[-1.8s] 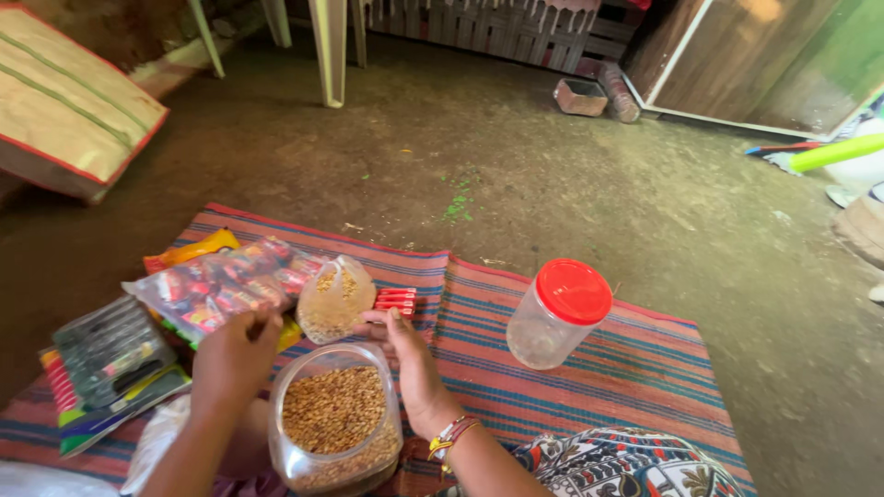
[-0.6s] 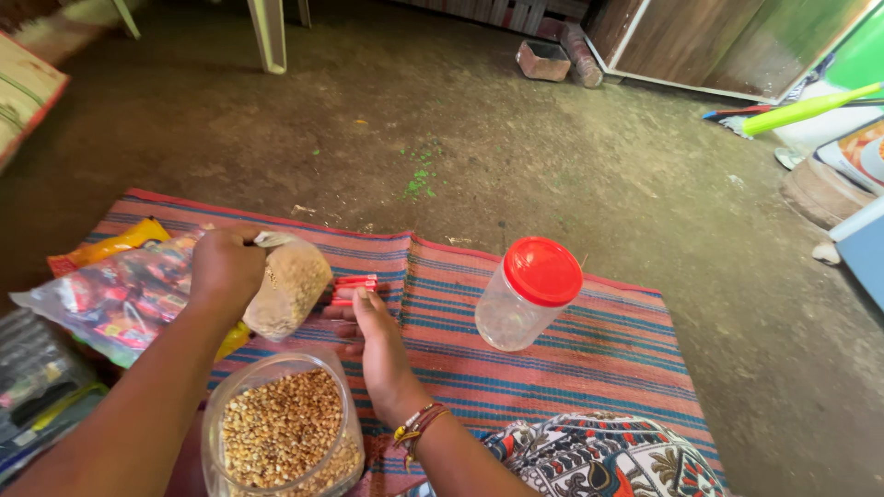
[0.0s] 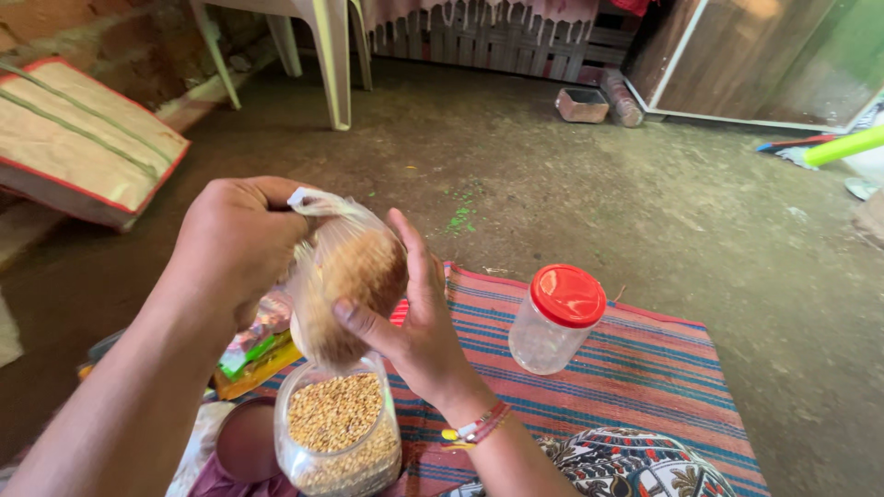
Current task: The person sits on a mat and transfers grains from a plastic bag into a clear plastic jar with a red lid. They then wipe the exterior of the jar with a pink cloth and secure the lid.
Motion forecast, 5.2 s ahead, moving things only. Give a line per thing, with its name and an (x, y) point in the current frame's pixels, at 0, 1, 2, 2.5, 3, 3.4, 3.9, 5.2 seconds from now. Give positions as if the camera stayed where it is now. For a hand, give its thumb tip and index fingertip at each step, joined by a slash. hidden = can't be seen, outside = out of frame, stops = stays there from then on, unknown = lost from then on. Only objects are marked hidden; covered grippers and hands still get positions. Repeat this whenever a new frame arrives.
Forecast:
clear plastic grain bag: (348, 287) (302, 422) (315, 413) (316, 405) (329, 350) (380, 342) (391, 353) (355, 373)
left hand: (314, 223)/(329, 212) (315, 331)/(324, 319) (316, 340)/(331, 311) (312, 304)/(327, 314) (309, 233)/(320, 264) (366, 251)/(388, 250) (361, 347)/(386, 309) (337, 391)/(333, 383)
right hand: (342, 313)/(399, 220) (314, 368)/(304, 357) (316, 355)/(309, 343) (328, 353)/(356, 281) (410, 286)/(327, 303) (391, 309)/(329, 317) (394, 307)/(328, 343) (357, 327)/(367, 322)

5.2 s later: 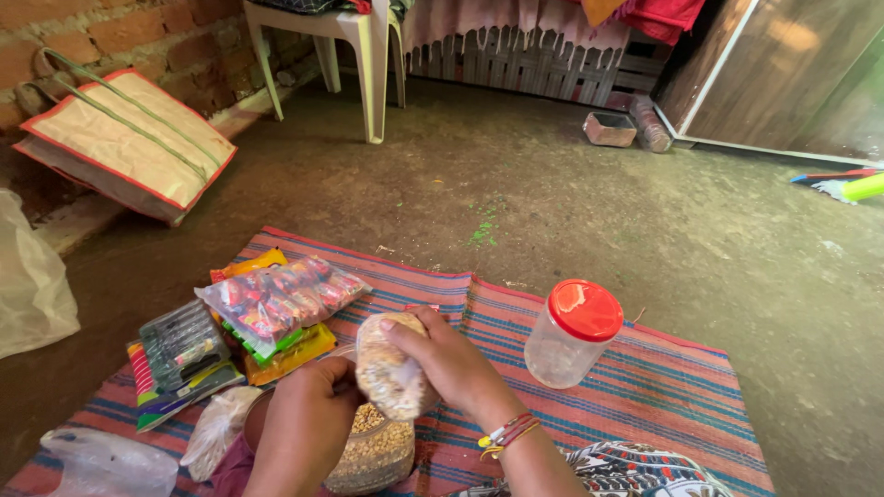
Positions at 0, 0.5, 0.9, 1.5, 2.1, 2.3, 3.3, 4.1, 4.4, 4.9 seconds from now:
clear plastic grain bag: (389, 366) (366, 385) (363, 400) (353, 388) (352, 379) (357, 373) (345, 385) (344, 372) (338, 362) (318, 350)
left hand: (367, 385)/(363, 378) (335, 417)/(339, 384) (334, 420)/(331, 367) (319, 368)/(312, 367) (324, 378)/(310, 384) (334, 375)/(320, 383) (303, 376)/(298, 373) (322, 386)/(324, 368) (307, 371)/(306, 353) (320, 377)/(317, 371)
right hand: (390, 326)/(396, 323) (375, 345)/(387, 330) (369, 342)/(380, 339) (384, 345)/(379, 342) (391, 325)/(389, 319) (380, 357)/(381, 325) (369, 349)/(372, 320) (372, 371)/(367, 308) (365, 378)/(367, 360) (365, 348)/(371, 333)

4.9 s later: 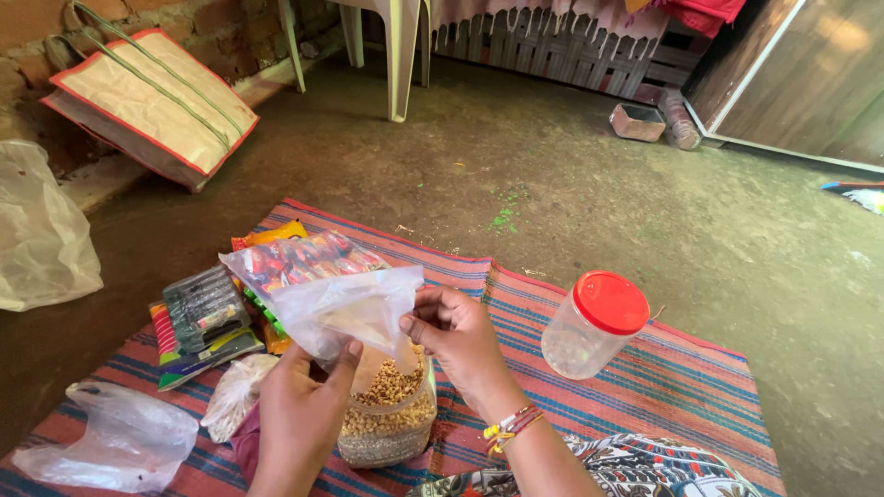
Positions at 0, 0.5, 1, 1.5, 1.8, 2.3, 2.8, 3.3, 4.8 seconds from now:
clear plastic grain bag: (354, 315) (351, 310) (390, 292) (389, 313) (392, 312) (388, 314) (386, 316) (410, 302) (196, 330)
left hand: (355, 342)/(350, 336) (361, 340)/(355, 344) (376, 357)/(365, 329) (376, 346)/(350, 320) (376, 362)/(334, 310) (400, 378)/(389, 347) (409, 362)/(405, 355) (381, 358)/(366, 351) (192, 373)/(183, 360)
right hand: (401, 317)/(406, 303) (409, 304)/(411, 289) (438, 299)/(436, 296) (435, 301)/(435, 304) (432, 306)/(425, 303) (432, 304)/(426, 297) (432, 302)/(429, 298) (451, 306)/(437, 296) (285, 425)/(277, 368)

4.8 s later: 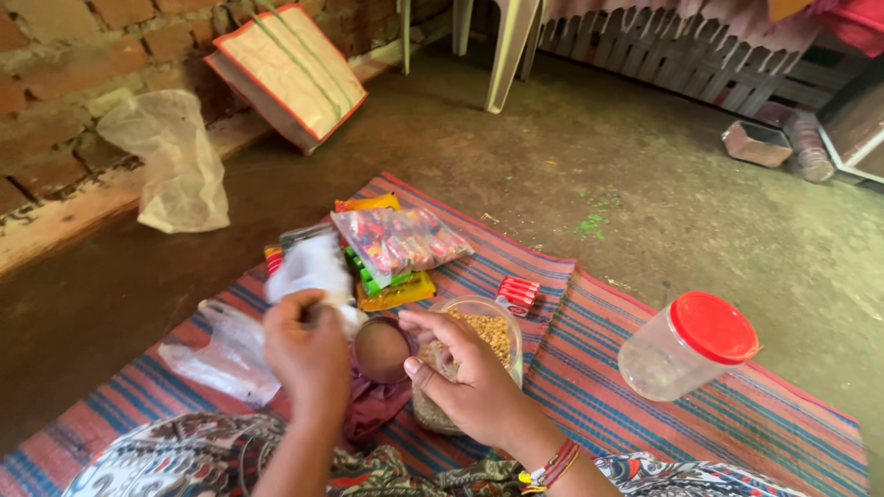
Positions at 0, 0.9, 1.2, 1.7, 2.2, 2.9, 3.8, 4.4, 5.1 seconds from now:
clear plastic grain bag: (312, 276) (241, 351) stops
square clear jar of grains: (472, 362) (451, 372) (463, 365) (489, 381) (485, 388) (503, 418) (508, 414) (471, 385) (468, 384)
maroon round lid: (383, 349) (380, 348) (376, 346) (488, 324) (479, 326) (499, 328) (496, 331) (479, 338) (475, 339)
pink cloth: (373, 405) (373, 405) (373, 405) (373, 405) (373, 405) (373, 405) (373, 405) (387, 389) (378, 324)
left hand: (324, 308)/(319, 295) (358, 343)/(330, 355) (352, 339)/(341, 339) (488, 380)/(495, 331) (502, 377)/(488, 335) (554, 349)/(523, 305) (545, 358)/(537, 321) (400, 363)/(382, 354) (353, 303)/(361, 307)
right hand: (407, 366)/(403, 317) (459, 326)/(477, 280) (489, 308)/(490, 281) (546, 292)/(503, 279) (505, 308)/(489, 286) (538, 317)/(508, 304) (539, 320)/(511, 303) (532, 321)/(517, 295) (523, 312)/(497, 297)

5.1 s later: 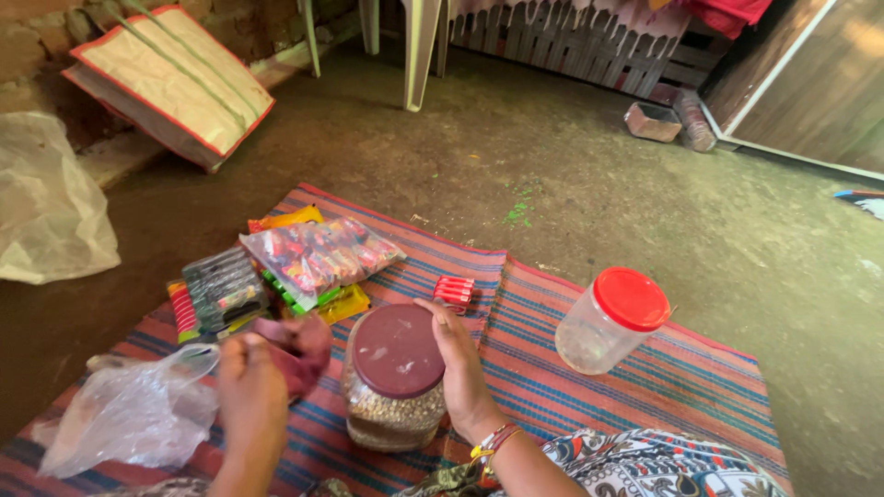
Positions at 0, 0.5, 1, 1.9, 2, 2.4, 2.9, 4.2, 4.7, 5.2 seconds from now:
square clear jar of grains: (395, 398) (405, 408) (440, 404) (411, 385) (407, 383) (416, 392) (415, 385) (405, 395) (429, 405) (420, 405)
maroon round lid: (398, 349) (423, 350) (415, 344) (402, 335) (400, 334) (404, 343) (405, 340) (401, 344) (398, 334) (396, 325)
pink cloth: (294, 351) (402, 314) (449, 341) (455, 320) (446, 350) (420, 400) (419, 390) (338, 347) (371, 338) (369, 355)
left hand: (261, 334)/(273, 335) (386, 304)/(369, 279) (448, 364)/(423, 309) (459, 334)/(427, 284) (454, 395)/(431, 335) (411, 400)/(402, 361) (430, 400)/(405, 360) (369, 394)/(354, 347) (429, 351)/(403, 311) (403, 390)/(390, 345)
right hand: (442, 314)/(416, 301) (460, 312)/(421, 301) (460, 312)/(417, 305) (466, 316)/(427, 304) (468, 315)/(422, 311) (464, 311)/(419, 309) (463, 310)/(420, 308) (459, 311)/(421, 306) (453, 312)/(421, 306) (446, 315)/(417, 308)

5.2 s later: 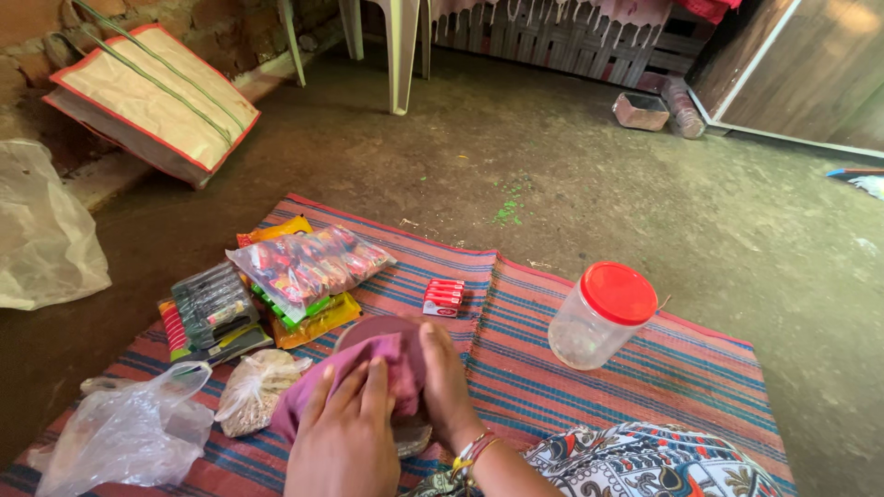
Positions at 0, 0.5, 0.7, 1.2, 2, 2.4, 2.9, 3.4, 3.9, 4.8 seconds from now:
square clear jar of grains: (406, 421) (414, 425) (415, 423) (410, 424) (383, 408) (396, 428) (403, 419) (384, 410) (404, 424) (410, 428)
maroon round lid: (378, 340) (383, 346) (376, 339) (384, 350) (392, 366) (385, 365) (385, 357) (389, 368) (395, 367) (351, 347)
pink cloth: (345, 376) (351, 390) (346, 371) (350, 397) (370, 347) (353, 369) (347, 370) (381, 338) (357, 358) (345, 382)
left hand: (386, 407)/(372, 362) (392, 426)/(390, 367) (393, 394)/(386, 341) (397, 434)/(392, 387) (376, 291)/(379, 280) (364, 360)/(334, 334) (369, 360)/(329, 340) (417, 311)/(422, 327) (370, 359)/(364, 331) (440, 334)/(420, 309)
right hand: (428, 327)/(400, 321) (434, 328)/(406, 322) (431, 327)/(404, 322) (432, 327)/(402, 321) (421, 334)/(402, 319) (420, 342)/(404, 327) (402, 347)/(399, 322) (419, 341)/(447, 299) (419, 342)/(422, 309) (463, 309)/(399, 317)

